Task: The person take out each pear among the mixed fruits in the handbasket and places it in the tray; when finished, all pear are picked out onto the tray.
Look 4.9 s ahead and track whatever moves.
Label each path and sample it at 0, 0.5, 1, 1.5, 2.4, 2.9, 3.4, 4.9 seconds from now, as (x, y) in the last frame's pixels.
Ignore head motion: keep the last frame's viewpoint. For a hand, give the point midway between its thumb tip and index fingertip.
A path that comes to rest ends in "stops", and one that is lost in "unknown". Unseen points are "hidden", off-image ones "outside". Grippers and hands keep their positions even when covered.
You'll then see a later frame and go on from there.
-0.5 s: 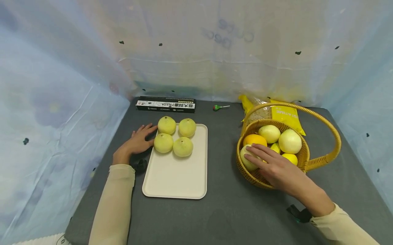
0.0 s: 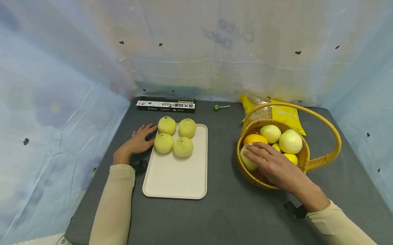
pale green pear: (250, 158) (260, 157) (255, 158) (223, 160) (173, 164) (163, 166) (160, 164) (160, 164)
right hand: (250, 160) (259, 159) (256, 161) (224, 159) (172, 163) (160, 164) (156, 162) (282, 132)

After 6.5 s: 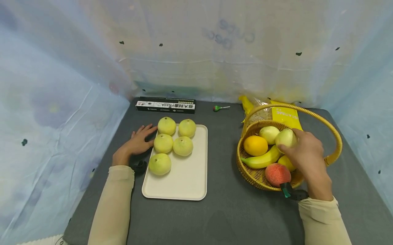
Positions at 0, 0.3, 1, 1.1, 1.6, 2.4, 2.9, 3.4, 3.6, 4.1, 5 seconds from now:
pale green pear: (286, 141) (280, 143) (250, 154) (244, 155) (219, 157) (184, 165) (182, 166) stops
right hand: (284, 138) (279, 141) (251, 154) (246, 155) (219, 157) (182, 167) (179, 168) (177, 166) (180, 166) (215, 153) (269, 128)

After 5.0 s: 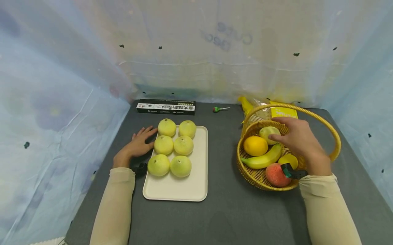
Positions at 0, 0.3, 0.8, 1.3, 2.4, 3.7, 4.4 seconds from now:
pale green pear: (270, 135) (270, 135) (269, 135) (271, 130) (251, 151) (175, 189) (167, 189)
right hand: (268, 128) (266, 132) (264, 134) (268, 130) (253, 153) (173, 190) (162, 191)

